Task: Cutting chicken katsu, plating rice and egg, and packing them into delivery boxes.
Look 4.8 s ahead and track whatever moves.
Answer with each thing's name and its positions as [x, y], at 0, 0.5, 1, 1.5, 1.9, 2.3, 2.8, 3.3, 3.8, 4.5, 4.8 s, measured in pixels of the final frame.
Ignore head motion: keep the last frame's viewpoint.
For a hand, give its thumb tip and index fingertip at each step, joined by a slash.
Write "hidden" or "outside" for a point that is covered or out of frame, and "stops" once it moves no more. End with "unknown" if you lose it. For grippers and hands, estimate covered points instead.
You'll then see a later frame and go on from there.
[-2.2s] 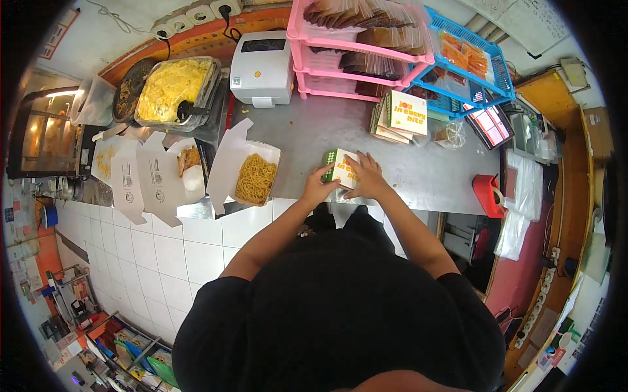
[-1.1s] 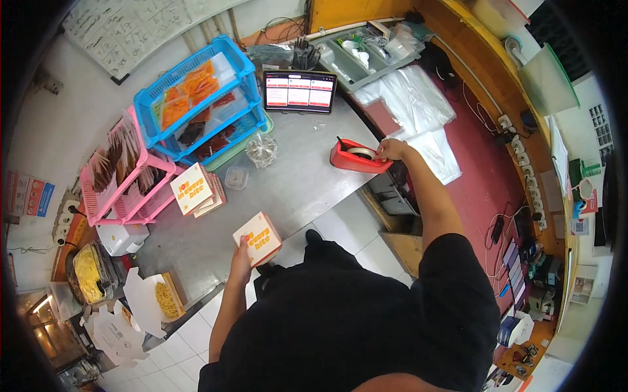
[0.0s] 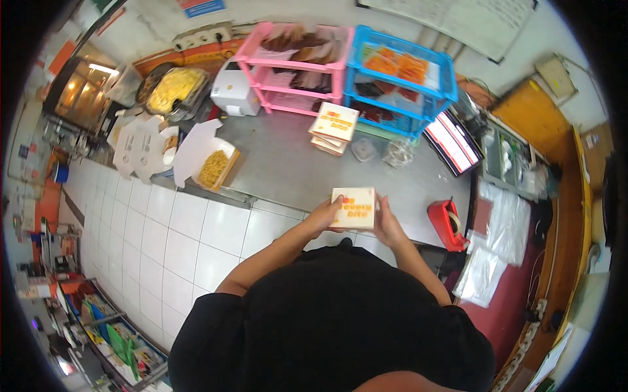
closed 'joy in every bite' box: [352, 209] [302, 148] [382, 119] [334, 112] stops
black serving spoon: [177, 106] [177, 106] [177, 106] [177, 106] [185, 101] [196, 104] [199, 88] [201, 93] [190, 101] stops
left hand: [343, 195]/[350, 203] [187, 239]/[193, 235] [185, 237]/[197, 239] [154, 216]/[147, 210] [137, 246]/[139, 247] [100, 178]/[103, 174] [158, 106]/[163, 91] [186, 115]/[194, 88] unknown
right hand: [376, 200]/[367, 197] [303, 143]/[306, 140] [386, 116]/[415, 117] [136, 135]/[133, 128] [190, 99]/[199, 82] [194, 113]/[209, 104] [204, 97]/[210, 83] [196, 109]/[210, 94] [192, 101]/[189, 107] [195, 101]/[193, 104] [198, 104]/[196, 108]

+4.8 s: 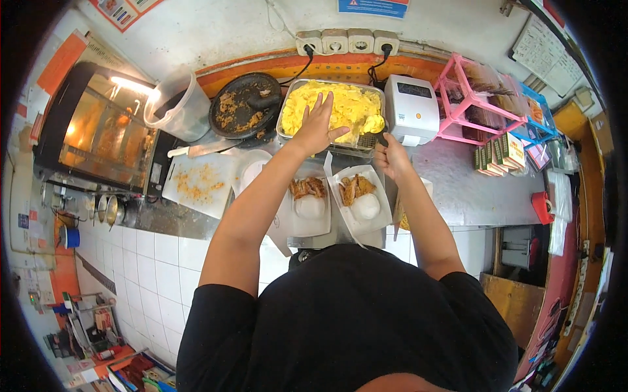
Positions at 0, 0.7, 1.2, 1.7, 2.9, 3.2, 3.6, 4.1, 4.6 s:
black serving spoon: [378, 132] [360, 211] [374, 131] [370, 107] [367, 121] [372, 124] [373, 119] [378, 131] [381, 124]
left hand: [350, 131]/[330, 94] [306, 152]/[289, 128] [347, 136]/[334, 111] [360, 138]/[359, 103] [360, 135]/[353, 105] [368, 137]/[357, 96] [376, 139]/[362, 108] [367, 128]/[348, 96] [330, 122]/[316, 91]
right hand: [385, 135]/[381, 139] [371, 218]/[365, 207] [386, 139]/[380, 122] [390, 116]/[371, 106] [369, 119]/[368, 127] [377, 122]/[379, 132] [375, 117]/[371, 120] [388, 130]/[392, 144] [389, 128]/[387, 133]

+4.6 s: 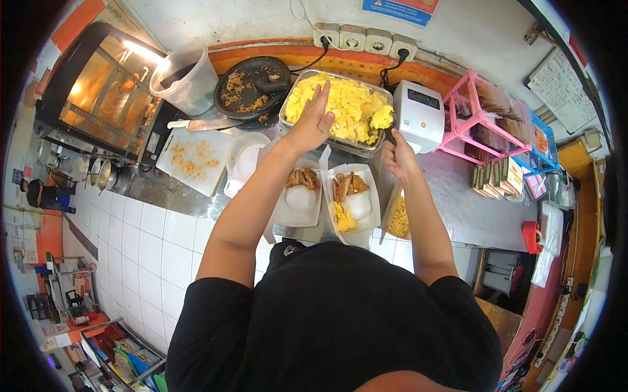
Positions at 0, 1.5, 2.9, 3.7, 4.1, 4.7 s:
black serving spoon: [386, 127] [368, 139] [368, 133] [369, 134] [379, 112] [337, 145]
left hand: [335, 116]/[327, 83] [340, 134]/[340, 119] [288, 174]/[300, 151] [253, 191]/[273, 162] [242, 196]/[264, 165] [204, 202]/[231, 163]
right hand: [393, 132]/[389, 137] [378, 145]/[372, 134] [367, 148]/[373, 127] [374, 151]/[373, 131] [376, 127]/[380, 118] [336, 136]/[349, 160]

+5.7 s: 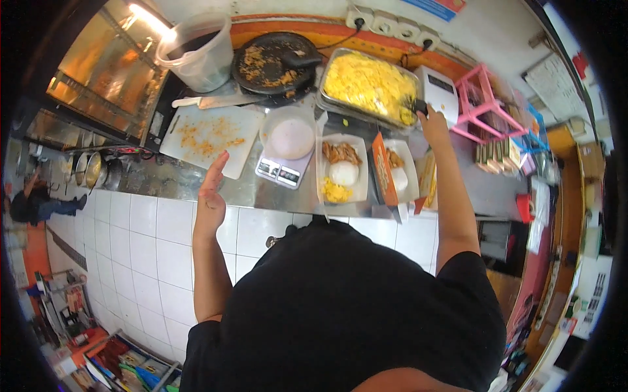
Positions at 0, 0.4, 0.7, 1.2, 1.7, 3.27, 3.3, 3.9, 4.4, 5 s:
black serving spoon: [417, 106] [403, 107] hidden hidden hidden hidden hidden hidden hidden hidden
white order receipt: hidden hidden hidden hidden [127, 97] [144, 96] [150, 93] [157, 97] [157, 101] [150, 90]
translucent plastic bucket: [197, 53] [197, 53] [197, 53] [197, 53] [198, 48] [221, 53] [222, 52] [205, 64] [208, 68] [194, 60]
clear packet of yellow topping: hidden hidden hidden hidden hidden hidden hidden [181, 70] [189, 62] [149, 54]
left hand: [201, 196]/[224, 158] [141, 197]/[152, 164] [25, 163]/[28, 153] unknown
right hand: [415, 113]/[425, 102] [408, 105]/[415, 96] [388, 54]/[394, 45] [245, 56]/[254, 38] [201, 34]/[207, 32] [207, 43]/[214, 41] [203, 41]/[209, 39] [199, 70]/[196, 63] [190, 80]/[192, 69] [182, 43]/[180, 40]

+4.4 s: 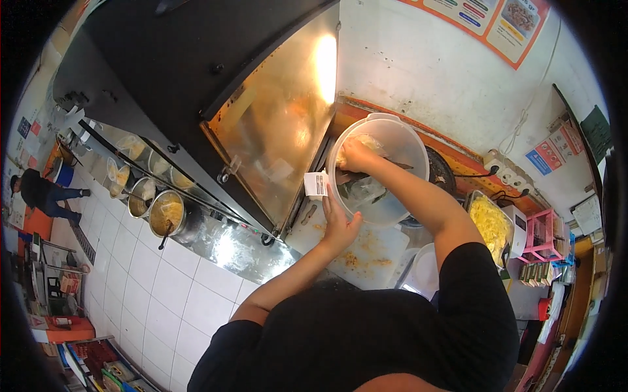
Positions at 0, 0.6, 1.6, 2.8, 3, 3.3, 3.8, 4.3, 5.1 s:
open chicken and rice box: [485, 297] [485, 297] [485, 297] [470, 296] [465, 303] [463, 309] [466, 325] [515, 320] [521, 303]
open chicken and rice box: [456, 298] [456, 298] [456, 298] [456, 298] [455, 299] [450, 298] [467, 318] [510, 309] [520, 299]
white order receipt: [316, 184] [309, 165] [485, 300] [426, 303] hidden hidden hidden hidden [529, 272]
translucent plastic bucket: [379, 171] [362, 150] stops
clear packet of yellow topping: [355, 149] [371, 146] [487, 319] [449, 315] [446, 314] [440, 313] [457, 333] [505, 321] [510, 307]
left hand: [356, 213]/[327, 184] [350, 186]/[317, 161] [473, 313]/[469, 311] [432, 299]/[425, 298] [435, 293]/[438, 287] [439, 275]/[440, 276] [464, 295]/[464, 301] [511, 293]/[508, 298] [527, 285]/[525, 271]
right hand: [340, 164]/[341, 149] [390, 144]/[381, 134] [480, 324]/[495, 306] [483, 287]/[480, 287] [480, 296]/[472, 297] [475, 309]/[467, 306] [481, 327]/[476, 320] [524, 319]/[521, 314] [549, 239]/[549, 234]

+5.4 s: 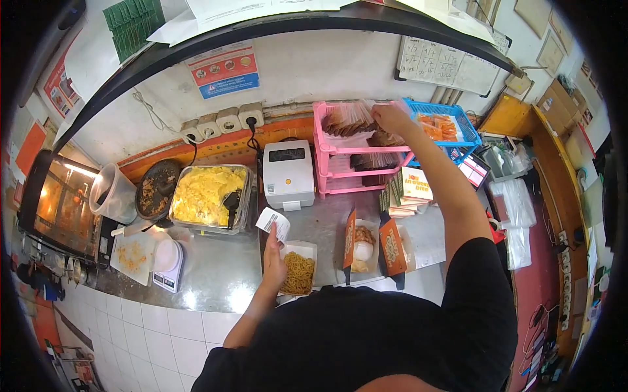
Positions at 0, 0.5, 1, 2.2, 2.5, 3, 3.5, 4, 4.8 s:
white order receipt: [273, 224] [274, 212] [352, 209] [441, 243] stops
brown sauce packet: [373, 116] [364, 158] [402, 249] [389, 263] stops
left hand: [272, 242]/[275, 224] [267, 229]/[272, 209] [349, 218]/[349, 204] [440, 257]/[439, 238] unknown
right hand: [370, 125]/[373, 121] [375, 164]/[378, 165] [406, 242]/[408, 241] [453, 242]/[449, 241] [455, 251]/[454, 248] [453, 256]/[453, 251] [451, 249]/[452, 244] [447, 252]/[446, 246] [454, 260]/[456, 255]

